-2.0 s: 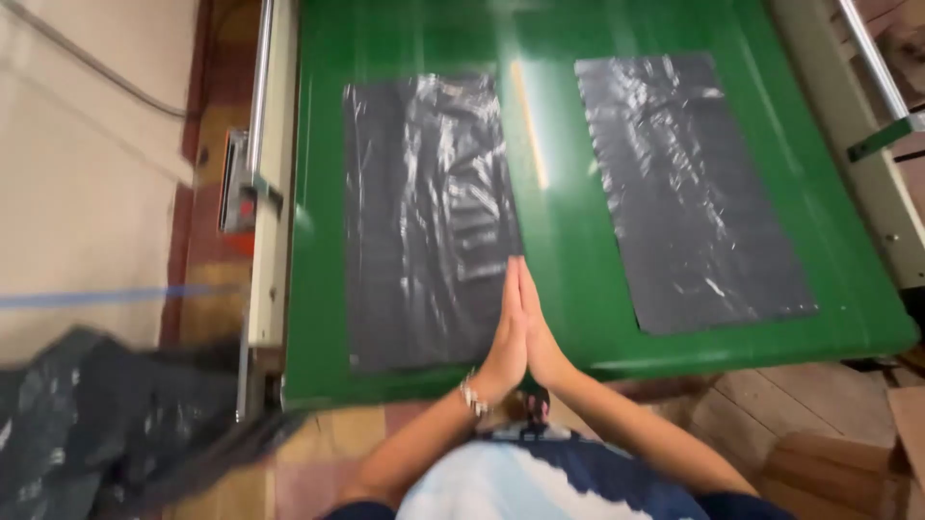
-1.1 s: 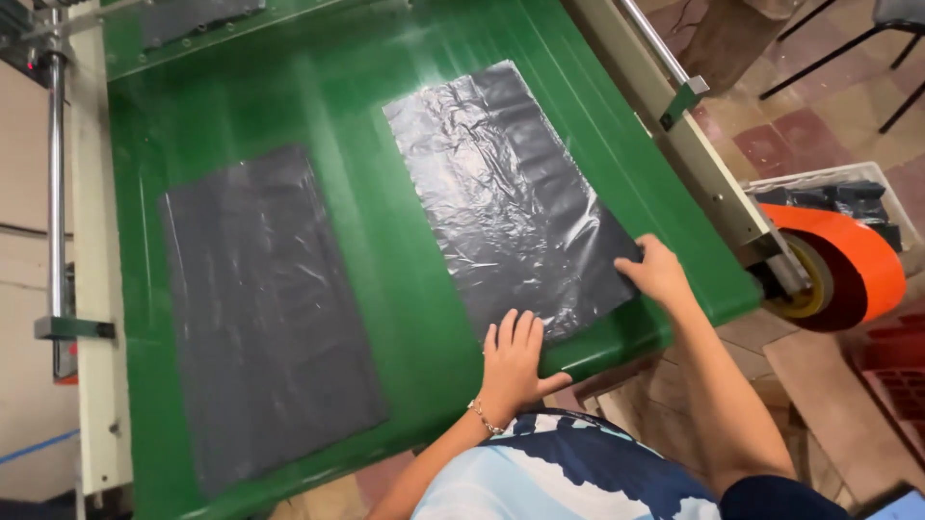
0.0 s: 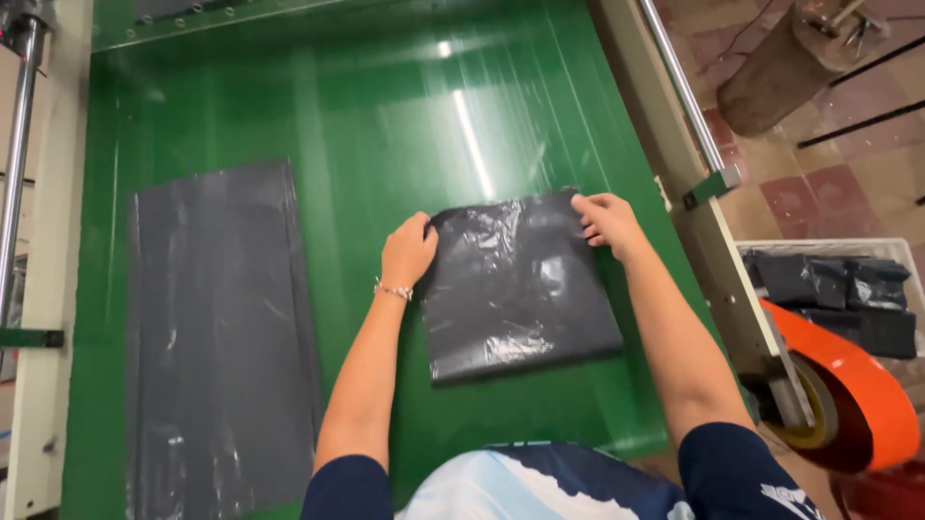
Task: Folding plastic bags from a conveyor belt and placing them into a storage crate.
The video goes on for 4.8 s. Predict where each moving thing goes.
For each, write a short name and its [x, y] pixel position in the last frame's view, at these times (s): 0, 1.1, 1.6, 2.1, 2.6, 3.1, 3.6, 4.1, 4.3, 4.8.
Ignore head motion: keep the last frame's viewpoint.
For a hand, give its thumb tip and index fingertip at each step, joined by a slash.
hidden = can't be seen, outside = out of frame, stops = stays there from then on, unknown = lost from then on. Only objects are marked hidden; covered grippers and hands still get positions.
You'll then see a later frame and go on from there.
black plastic bag: [517, 286] [514, 330] [516, 344] [518, 342] [541, 354] stops
black plastic bag: [221, 344] [221, 344] [221, 344] [221, 344] [221, 344] [220, 322] [234, 314] [239, 327] [248, 338] [283, 302]
left hand: [432, 228]/[429, 226] [404, 286]/[450, 288] [535, 348]/[525, 305] [466, 371]/[457, 375] [507, 338]/[487, 337] [343, 446]/[292, 409] [310, 457]/[282, 406] [258, 506]/[228, 459] [164, 516]/[176, 498] [151, 284]/[152, 274]
right hand: [572, 196]/[583, 202] [612, 338]/[607, 336] [495, 346]/[505, 301] [487, 392]/[480, 345] [567, 364]/[561, 361] [401, 443]/[397, 414] [336, 417]/[352, 399] [290, 443]/[306, 385] [304, 458]/[294, 437] [358, 246]/[336, 283]

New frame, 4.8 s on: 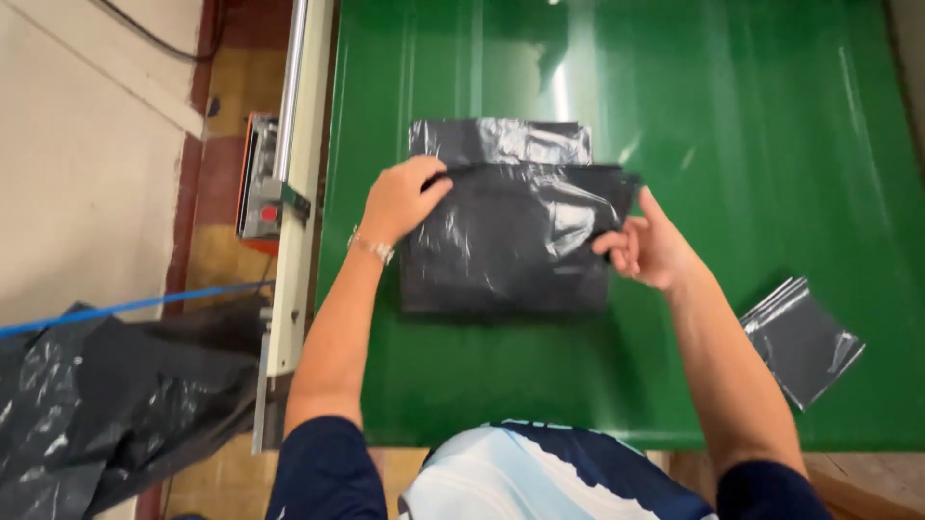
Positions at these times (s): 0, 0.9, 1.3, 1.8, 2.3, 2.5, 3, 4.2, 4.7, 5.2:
black plastic bag: [802, 342] [802, 342] [802, 342] [802, 342] [802, 342] [802, 342] [802, 342] [791, 345] outside outside
black plastic bag: [509, 231] [504, 193] [496, 239] [496, 240] [540, 256] [545, 260] [614, 286] [737, 313] [853, 369] outside
left hand: [450, 182]/[447, 172] [449, 139]/[484, 163] [397, 190]/[425, 196] [433, 265]/[425, 269] [503, 214]/[499, 249] [521, 243]/[502, 244] [607, 271]/[607, 261] [758, 307]/[758, 295] outside outside
right hand: [647, 193]/[599, 226] [558, 136]/[559, 115] [560, 263]/[553, 264] [516, 299]/[515, 251] [553, 304]/[547, 308] [562, 284]/[555, 280] [622, 321]/[635, 308] outside outside outside

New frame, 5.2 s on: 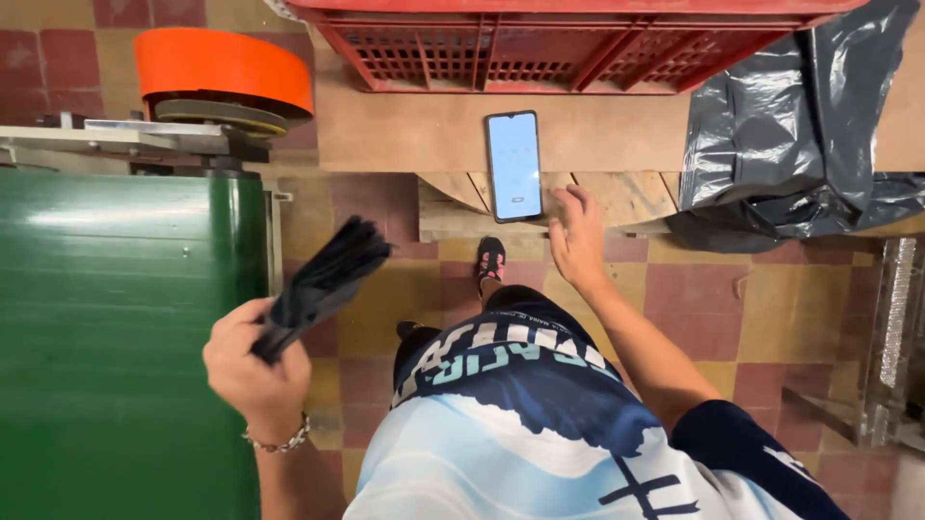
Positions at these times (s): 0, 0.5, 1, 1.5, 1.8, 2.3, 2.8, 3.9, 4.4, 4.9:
black plastic bag: [325, 292] [367, 276] [355, 284] [347, 284] [346, 283] [352, 285] [463, 299] outside outside outside
black plastic bag: [319, 286] [357, 274] [347, 281] [340, 280] [339, 279] [346, 280] [459, 295] outside outside outside
left hand: [271, 319]/[275, 331] [319, 297]/[315, 314] [309, 308]/[303, 324] [300, 310]/[295, 325] [296, 309]/[292, 323] [303, 309]/[301, 325] [433, 310]/[434, 303] [348, 285]/[333, 281] [499, 180]/[456, 169] [493, 182]/[477, 154]
right hand: [556, 220]/[554, 193] [532, 232]/[521, 202] [533, 230]/[525, 199] [535, 227]/[524, 199] [536, 227]/[526, 197] [543, 217]/[536, 194] [451, 329]/[443, 242] outside outside [505, 206]/[548, 148]

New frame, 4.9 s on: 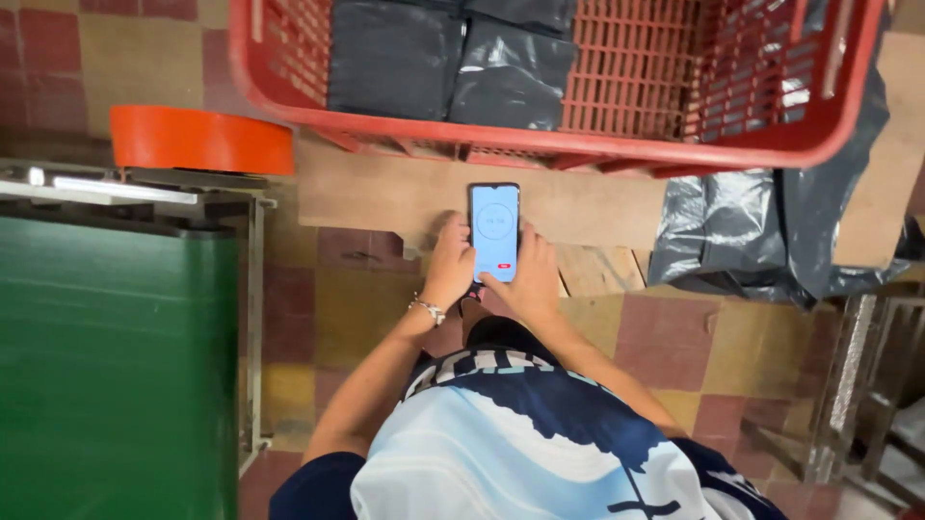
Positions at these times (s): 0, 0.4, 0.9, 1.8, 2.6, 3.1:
smartphone: [494, 234] [595, 244] [661, 239] [666, 241] hidden hidden
left hand: [473, 248]/[461, 216] [543, 277]/[545, 236] [496, 311]/[506, 268] [426, 373]/[425, 333] outside outside
right hand: [482, 277]/[528, 224] [568, 272]/[635, 236] [638, 269]/[697, 243] [559, 327]/[563, 312] outside outside

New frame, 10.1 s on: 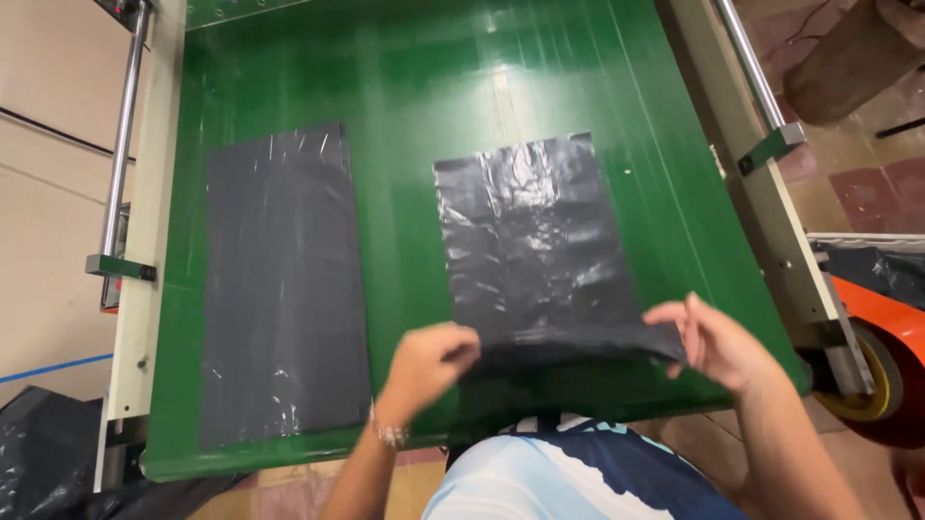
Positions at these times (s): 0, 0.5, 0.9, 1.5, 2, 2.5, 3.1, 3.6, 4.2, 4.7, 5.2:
black plastic bag: [538, 260] [535, 235] [535, 235] [528, 265] [528, 261] [551, 282] [569, 269] stops
black plastic bag: [283, 286] [283, 286] [283, 286] [283, 286] [283, 286] [283, 286] [283, 286] [279, 266] [278, 276] [283, 289] [328, 261]
left hand: [476, 351]/[480, 348] [461, 177]/[455, 175] [495, 200]/[502, 206] [446, 260]/[434, 244] [508, 293]/[476, 242] [529, 328]/[522, 334] [525, 265]/[506, 260] [379, 412]/[332, 366] [347, 391]/[341, 375] [221, 433]/[230, 422] [215, 227]/[217, 221]
right hand: [685, 297]/[645, 319] [581, 148]/[592, 144] [565, 166]/[576, 157] [599, 290]/[590, 277] [550, 262]/[570, 214] [527, 348]/[514, 324] [610, 301]/[614, 291] [385, 378]/[374, 355] [339, 378]/[300, 368] [342, 394]/[332, 387] [346, 211]/[349, 206]

